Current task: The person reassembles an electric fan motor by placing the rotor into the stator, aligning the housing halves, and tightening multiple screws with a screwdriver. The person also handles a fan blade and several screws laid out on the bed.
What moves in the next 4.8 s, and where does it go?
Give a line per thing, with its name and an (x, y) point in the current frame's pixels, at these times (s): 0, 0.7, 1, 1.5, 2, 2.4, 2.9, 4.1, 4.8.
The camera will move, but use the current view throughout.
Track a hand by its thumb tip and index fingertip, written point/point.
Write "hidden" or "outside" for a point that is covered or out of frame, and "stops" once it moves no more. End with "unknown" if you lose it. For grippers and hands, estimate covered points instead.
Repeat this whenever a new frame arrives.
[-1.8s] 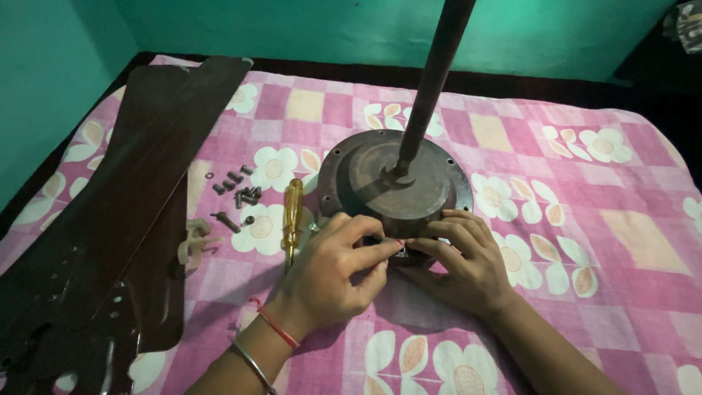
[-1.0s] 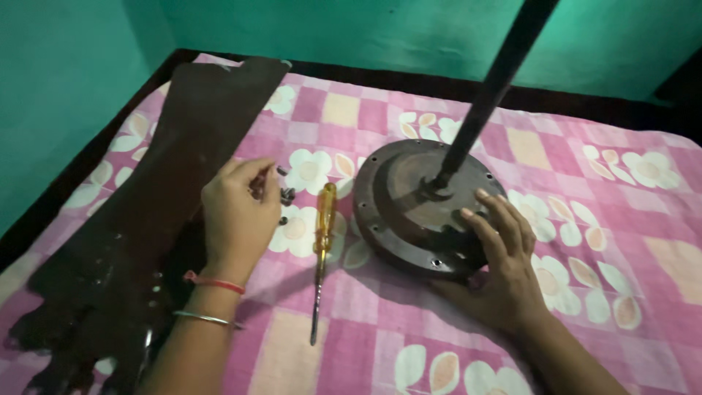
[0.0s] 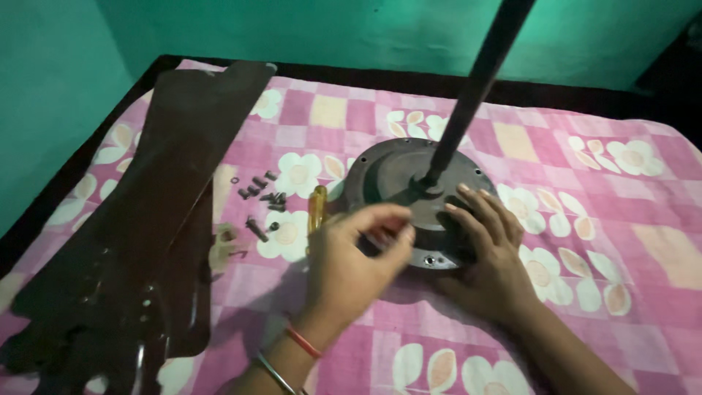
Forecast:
yellow-handled screwdriver: (316, 214) (316, 214) (316, 214) (322, 237) (297, 160) (537, 130) (618, 165) (608, 160) (610, 151)
left hand: (407, 234)/(404, 216) (436, 262)/(436, 250) (438, 267)/(438, 252) (328, 224)/(306, 206) (304, 164)/(282, 131) (495, 107)/outside (555, 178)/(596, 43) (548, 181)/(587, 57) (543, 153)/(602, 40)
right hand: (432, 279)/(451, 207) (433, 279)/(449, 209) (432, 279)/(448, 209) (435, 290)/(438, 233) (438, 270)/(434, 252) stops

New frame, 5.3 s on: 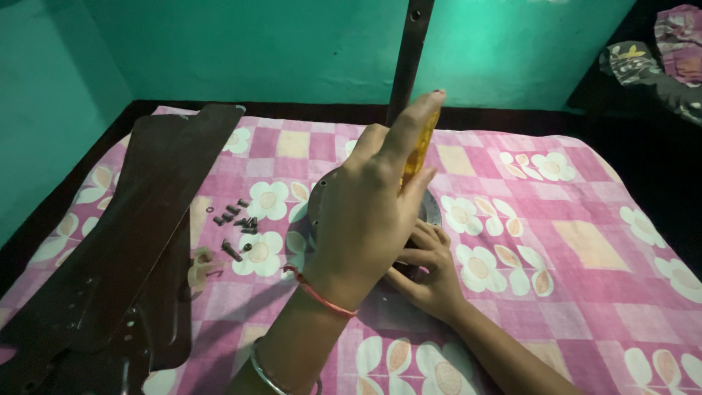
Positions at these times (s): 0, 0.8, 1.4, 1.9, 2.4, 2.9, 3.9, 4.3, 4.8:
left hand: (431, 171)/(427, 97) (418, 159)/(411, 85) (427, 166)/(417, 94) (426, 152)/(425, 76) (426, 163)/(427, 84) (427, 161)/(428, 86) (433, 167)/(432, 95) (430, 166)/(429, 95) (429, 161)/(424, 87)

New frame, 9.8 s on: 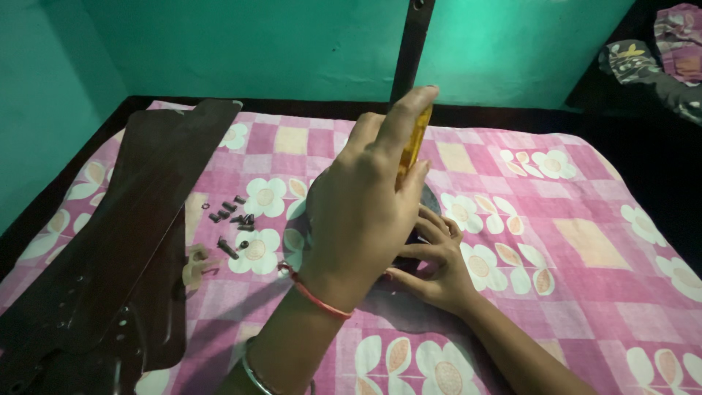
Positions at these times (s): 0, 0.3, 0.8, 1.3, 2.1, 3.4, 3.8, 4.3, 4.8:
left hand: (424, 163)/(423, 87) (425, 168)/(429, 90) (425, 164)/(432, 82) (432, 174)/(435, 87) (418, 172)/(424, 85) (425, 170)/(424, 86) (426, 172)/(426, 89) (417, 166)/(405, 78) (416, 170)/(412, 87)

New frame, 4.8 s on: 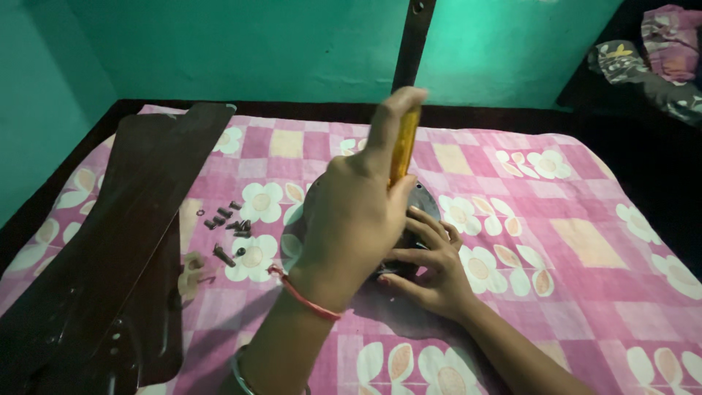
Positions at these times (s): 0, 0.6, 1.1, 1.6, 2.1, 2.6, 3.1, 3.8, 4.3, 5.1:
yellow-handled screwdriver: (401, 156) (403, 279) (363, 320) stops
left hand: (417, 173)/(413, 92) (393, 285)/(413, 263) (341, 247)/(357, 233) (310, 259)/(318, 237) (326, 272)/(335, 252) (309, 254)/(320, 237) (324, 261)/(334, 245) (315, 252)/(325, 237) (335, 267)/(341, 250) (190, 222)/(192, 216)
right hand: (386, 283)/(386, 257) (408, 273)/(392, 254) (376, 289)/(381, 261) (368, 284)/(358, 263) (382, 300)/(386, 271) (427, 256)/(423, 247) (415, 276)/(411, 259) (419, 272)/(411, 249) (431, 250)/(425, 233) (274, 232)/(269, 221)

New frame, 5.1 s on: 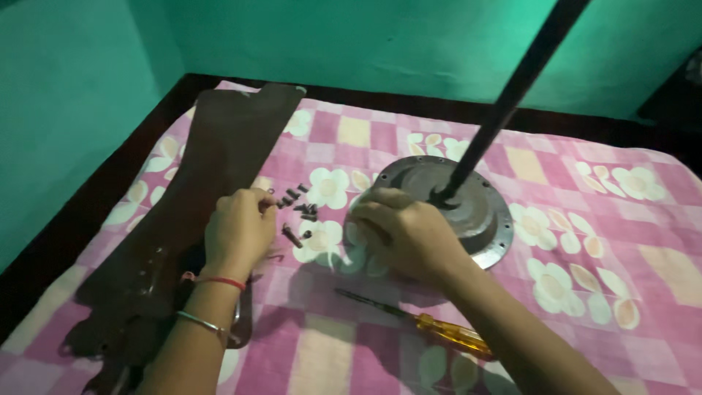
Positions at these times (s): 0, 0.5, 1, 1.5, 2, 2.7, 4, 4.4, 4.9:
small metal washer: (271, 191) (271, 191) hidden hidden hidden (457, 267) (452, 265) stops
small dark screw: hidden hidden hidden hidden hidden hidden hidden (303, 209) (314, 221)
left hand: (272, 206)/(272, 200) (253, 210)/(265, 202) (250, 209)/(256, 201) (261, 203)/(262, 197) (352, 244)/(379, 206) (368, 256)/(392, 210) (257, 199)/(259, 180) (255, 194)/(257, 181) (269, 192)/(270, 187)
right hand: (360, 227)/(355, 215) (318, 207)/(309, 199) (271, 195)/(269, 192) (291, 206)/(286, 202) (452, 252)/(452, 241) (465, 293)/(462, 262) (316, 207)/(303, 198) (306, 221)/(309, 209) (318, 223)/(324, 219)

